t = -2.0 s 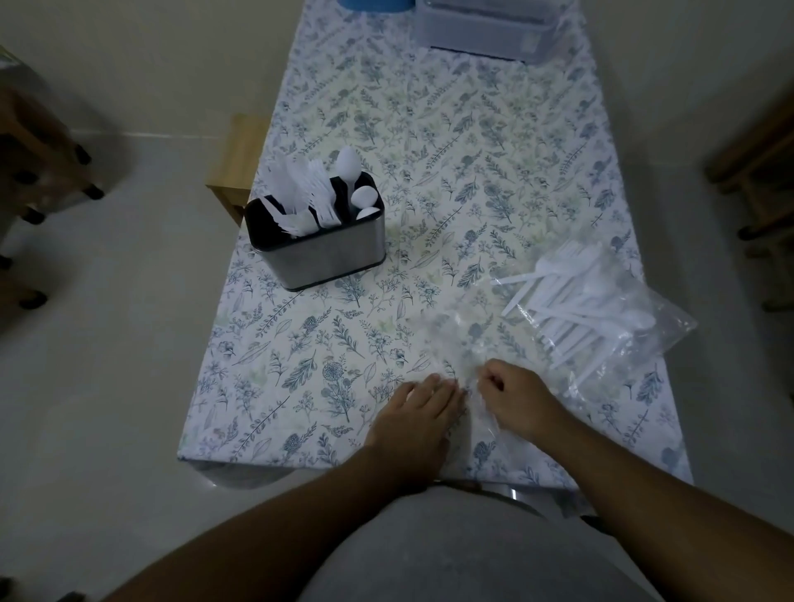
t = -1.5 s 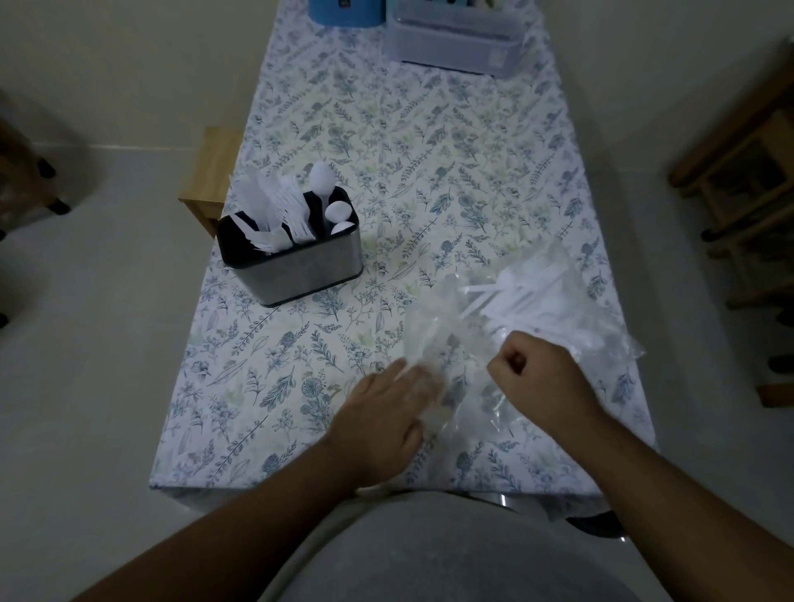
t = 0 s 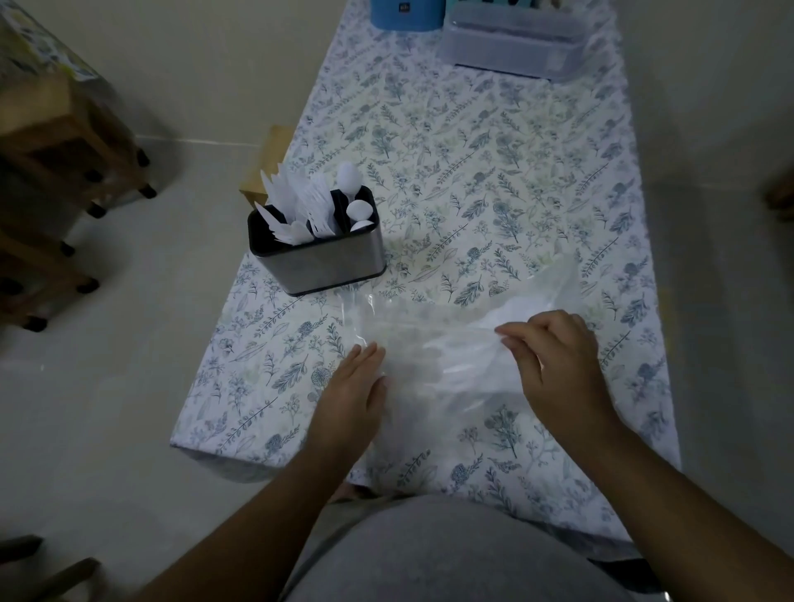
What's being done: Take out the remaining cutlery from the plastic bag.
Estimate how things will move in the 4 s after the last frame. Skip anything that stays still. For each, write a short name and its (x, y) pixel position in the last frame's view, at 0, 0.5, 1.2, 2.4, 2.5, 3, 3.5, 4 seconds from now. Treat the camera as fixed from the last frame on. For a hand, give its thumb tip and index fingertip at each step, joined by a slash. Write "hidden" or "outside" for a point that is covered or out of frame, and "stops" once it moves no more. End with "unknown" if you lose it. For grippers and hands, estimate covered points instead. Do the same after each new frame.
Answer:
clear plastic bag: (471, 366) (478, 392) (474, 393) (494, 384) (494, 383) (490, 384) (500, 385) (500, 389)
bunch of white plastic forks and spoons: (471, 354) (448, 382) (425, 382) (415, 385) (416, 387) (393, 403) stops
left hand: (381, 377)/(379, 346) (381, 392)/(384, 367) (374, 389)/(365, 353) (377, 382)/(363, 348) (380, 383)/(366, 348) (373, 395)/(349, 356) (388, 374)/(390, 364) (376, 431)/(395, 375)
right hand: (513, 338)/(505, 331) (503, 385)/(491, 360) (468, 362)/(461, 351) (457, 352)/(450, 345) (456, 348)/(449, 341) (467, 367)/(457, 352) (371, 402)/(403, 402) (422, 395)/(415, 399)

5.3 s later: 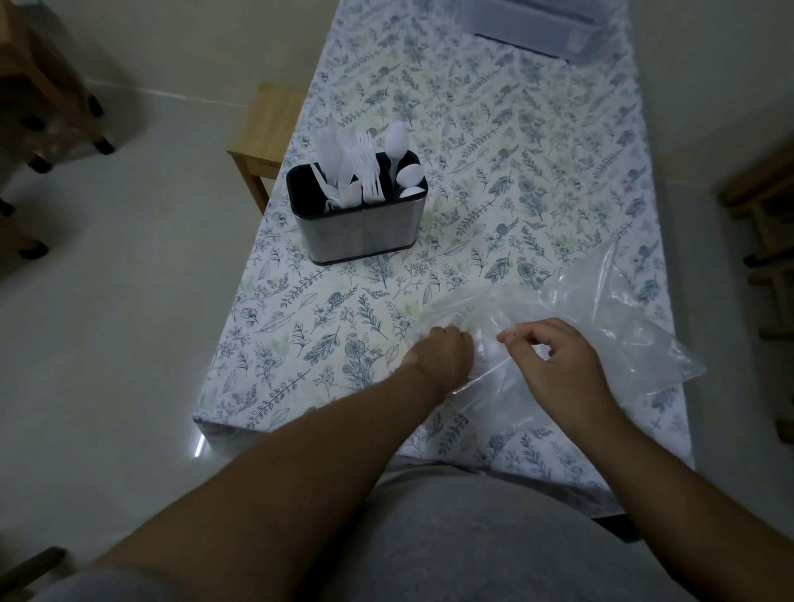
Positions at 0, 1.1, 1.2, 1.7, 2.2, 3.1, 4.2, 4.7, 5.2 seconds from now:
clear plastic bag: (558, 341) (597, 330) (596, 329) (598, 324) (602, 328) (601, 327) (610, 332) (594, 329) (588, 329)
bunch of white plastic forks and spoons: (478, 360) (367, 331) (369, 325) (401, 294) stops
bundle of white plastic knives: hidden hidden hidden hidden hidden hidden (513, 341) (513, 341) (489, 343)
left hand: (456, 348)/(453, 336) (355, 378)/(339, 376) (364, 359)/(348, 360) (417, 361)/(425, 325) (426, 353)/(444, 346) (412, 377)/(429, 368) (432, 340)/(440, 368) (440, 336)/(468, 345) (473, 358)/(467, 333)
right hand: (509, 335)/(501, 339) (496, 353)/(480, 304) (494, 357)/(474, 314) (495, 345)/(475, 310) (495, 339)/(477, 307) (495, 340)/(478, 307) (572, 324)/(552, 307) (474, 372)/(499, 363) (504, 362)/(514, 375)

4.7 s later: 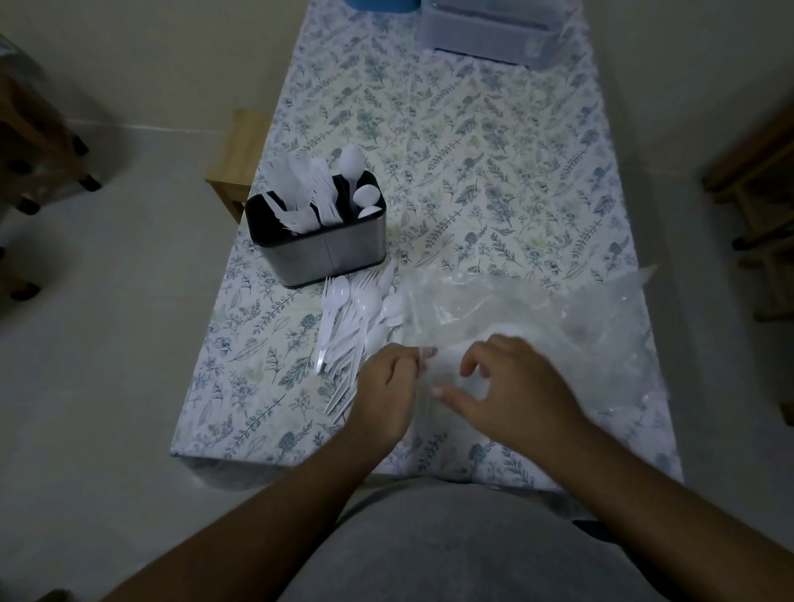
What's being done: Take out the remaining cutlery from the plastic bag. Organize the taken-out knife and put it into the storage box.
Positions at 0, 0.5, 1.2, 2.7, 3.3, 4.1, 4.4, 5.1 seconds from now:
clear plastic bag: (533, 341) (532, 340) (570, 314) (551, 299) stops
bundle of white plastic knives: (453, 360) (453, 357) (451, 355) (463, 344) (475, 330) (483, 329) (482, 332) (490, 331)
left hand: (405, 352)/(435, 359) (445, 370)/(439, 345) (404, 381)/(405, 376) (403, 338)/(382, 348) (422, 363)/(411, 362) (389, 333)/(369, 320) (391, 327)/(378, 317) (374, 325)/(371, 314)
right hand: (438, 388)/(465, 376) (469, 374)/(481, 386) (510, 368)/(494, 329) (460, 370)/(460, 366) (446, 331)/(443, 357) (466, 360)/(458, 353) (466, 362)/(457, 358) (471, 356)/(461, 351)

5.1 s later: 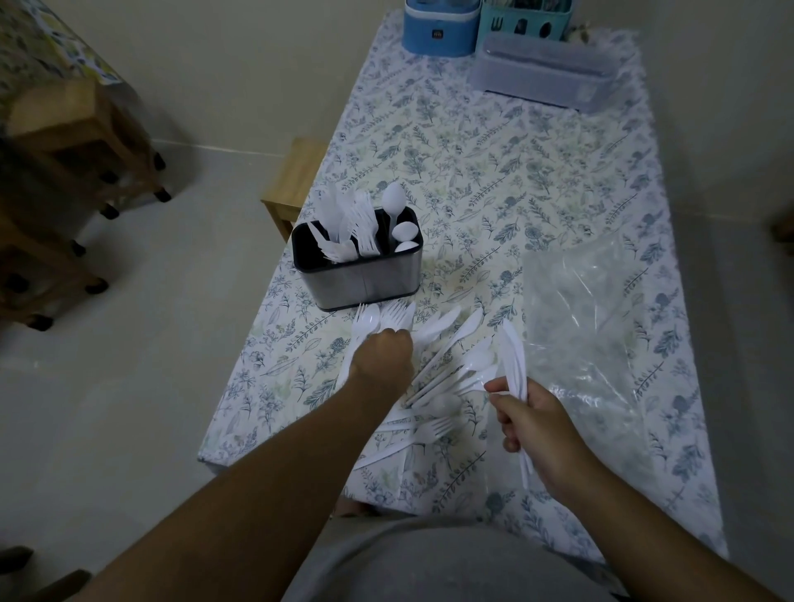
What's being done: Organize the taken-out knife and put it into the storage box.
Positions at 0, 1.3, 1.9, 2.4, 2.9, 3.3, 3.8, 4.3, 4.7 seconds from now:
bunch of white plastic forks and spoons: (391, 329) (391, 329) (391, 329) (391, 329) (391, 329) (391, 329) (391, 329) (391, 329) (377, 348)
bundle of white plastic knives: (516, 379) (492, 328) (542, 375) (543, 379) (526, 379) (524, 383) (490, 372) (483, 337) (496, 364)
left hand: (401, 356)/(399, 344) (395, 356)/(429, 362) (403, 355)/(402, 354) (413, 358)/(410, 352) (419, 367)/(408, 356) (415, 380)/(397, 372) (465, 401)/(466, 408) (427, 354)/(446, 355) (440, 410)/(414, 361)
right hand: (496, 400)/(486, 393) (464, 323)/(451, 333) (502, 384)/(514, 387) (510, 374)/(509, 383) (493, 385)/(493, 384) (488, 383)/(489, 386) (449, 362)/(439, 378) (447, 334)/(444, 353) (460, 363)/(468, 377)

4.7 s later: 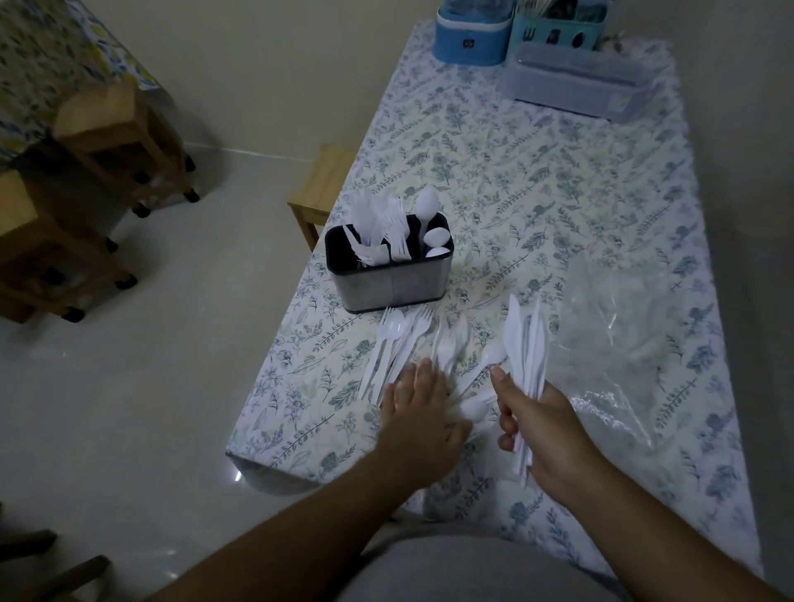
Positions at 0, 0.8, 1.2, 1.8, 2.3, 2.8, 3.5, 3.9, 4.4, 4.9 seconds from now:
bunch of white plastic forks and spoons: (407, 351) (412, 350) (412, 350) (412, 350) (417, 350) (419, 360) (423, 356) (407, 349) stops
bundle of white plastic knives: (527, 372) (540, 379) (550, 385) (522, 395) (521, 383) (523, 384) (559, 382) (567, 395) (561, 392) (522, 369)
left hand: (466, 416)/(440, 366) (466, 385)/(449, 378) (444, 383)/(433, 376) (485, 422)/(485, 416) (447, 415)/(428, 369) (397, 377)/(392, 375) (457, 413)/(456, 367) (468, 445)/(476, 398) (406, 400)/(411, 364) (418, 442)/(409, 435)
right hand: (491, 370)/(497, 385) (506, 371)/(512, 389) (516, 378)/(524, 398) (483, 390)/(483, 400) (489, 373)/(483, 385) (480, 389)/(492, 403) (520, 375)/(522, 408) (531, 395)/(526, 413) (523, 392)/(529, 413) (482, 384)/(490, 387)

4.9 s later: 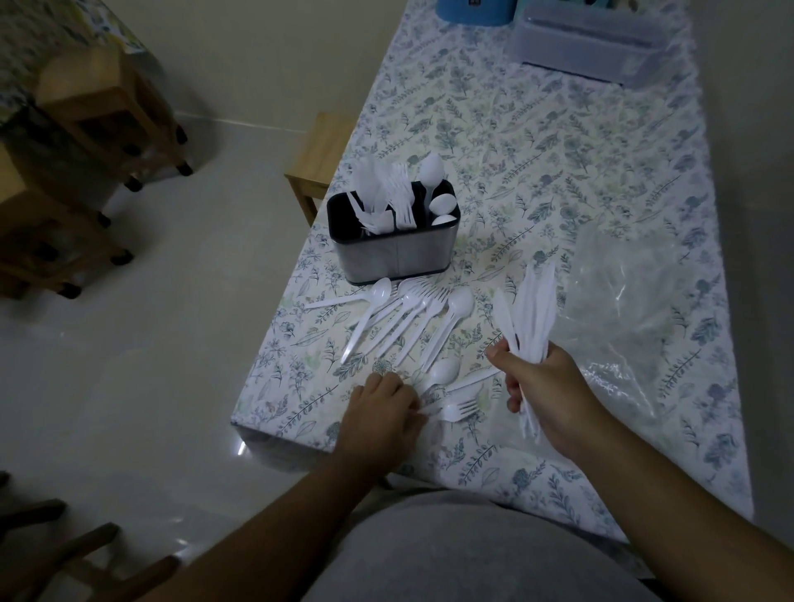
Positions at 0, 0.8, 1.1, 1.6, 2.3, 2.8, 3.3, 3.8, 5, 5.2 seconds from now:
bunch of white plastic forks and spoons: (406, 323) (412, 319) (441, 331) (435, 324) (437, 325) (418, 326) stops
bundle of white plastic knives: (528, 338) (509, 324) (519, 335) (546, 333) (567, 338) (579, 304) (514, 312) (544, 299) (388, 245) (354, 202)
left hand: (423, 411)/(413, 405) (393, 339)/(364, 306) (438, 385)/(417, 332) (411, 337)/(414, 302) (476, 388)/(469, 336) (517, 420)/(535, 387) (521, 441)/(520, 410) (461, 318)/(507, 326) (380, 262)/(397, 245) (342, 213)/(355, 187)
right hand: (488, 353)/(496, 355) (480, 323)/(473, 345) (477, 341)/(480, 353) (504, 335)/(513, 350) (530, 336)/(539, 364) (546, 322)/(562, 337) (507, 334)/(517, 342) (494, 305)/(491, 313) (391, 254)/(371, 266) (352, 203)/(341, 214)

